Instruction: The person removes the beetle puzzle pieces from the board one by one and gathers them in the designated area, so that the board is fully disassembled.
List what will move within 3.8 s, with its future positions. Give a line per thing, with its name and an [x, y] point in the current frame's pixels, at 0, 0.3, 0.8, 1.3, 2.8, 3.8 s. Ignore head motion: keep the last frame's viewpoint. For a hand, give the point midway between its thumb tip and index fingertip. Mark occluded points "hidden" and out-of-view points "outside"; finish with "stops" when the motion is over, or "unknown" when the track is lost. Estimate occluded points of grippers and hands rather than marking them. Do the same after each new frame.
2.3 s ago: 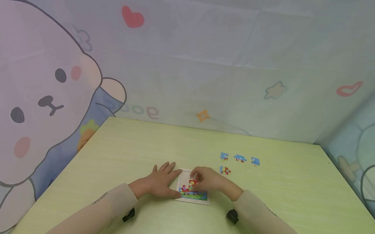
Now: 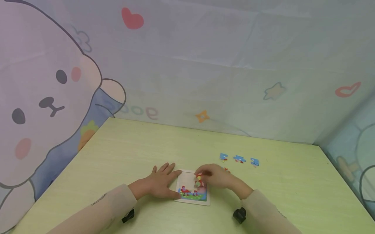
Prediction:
red and yellow puzzle piece: [199, 181] [207, 178] [221, 176] [233, 173] [240, 172] hidden
right hand: [197, 173] [205, 171] [218, 168] [229, 167] [234, 166] [220, 165]

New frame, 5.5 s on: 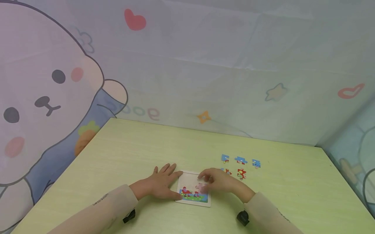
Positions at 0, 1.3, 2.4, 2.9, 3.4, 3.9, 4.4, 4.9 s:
pink puzzle piece: [201, 188] [201, 187] [202, 187] [202, 186] [216, 179] [239, 175] [253, 174] [257, 175]
right hand: [198, 180] [199, 183] [199, 182] [200, 181] [213, 175] [236, 171] [248, 169] [252, 170]

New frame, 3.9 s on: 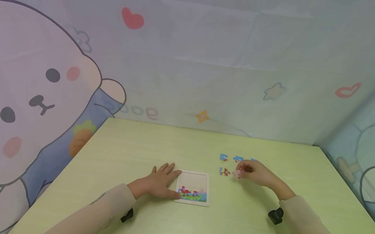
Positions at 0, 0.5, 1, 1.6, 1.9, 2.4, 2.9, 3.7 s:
pink puzzle piece: [237, 174] [251, 173] [255, 174] stops
right hand: [234, 170] [247, 168] [250, 169] [250, 169] [250, 169] [250, 166] [231, 164] [200, 174]

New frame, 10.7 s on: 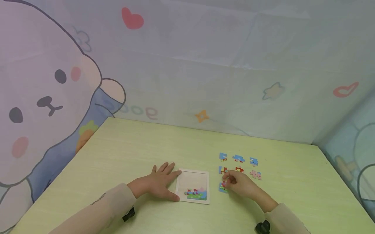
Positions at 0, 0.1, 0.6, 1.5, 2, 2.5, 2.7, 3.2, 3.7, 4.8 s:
right hand: [220, 179] [220, 179] [210, 176] [194, 182] [191, 186] [190, 189] [190, 189] [190, 190] [190, 190] [196, 181]

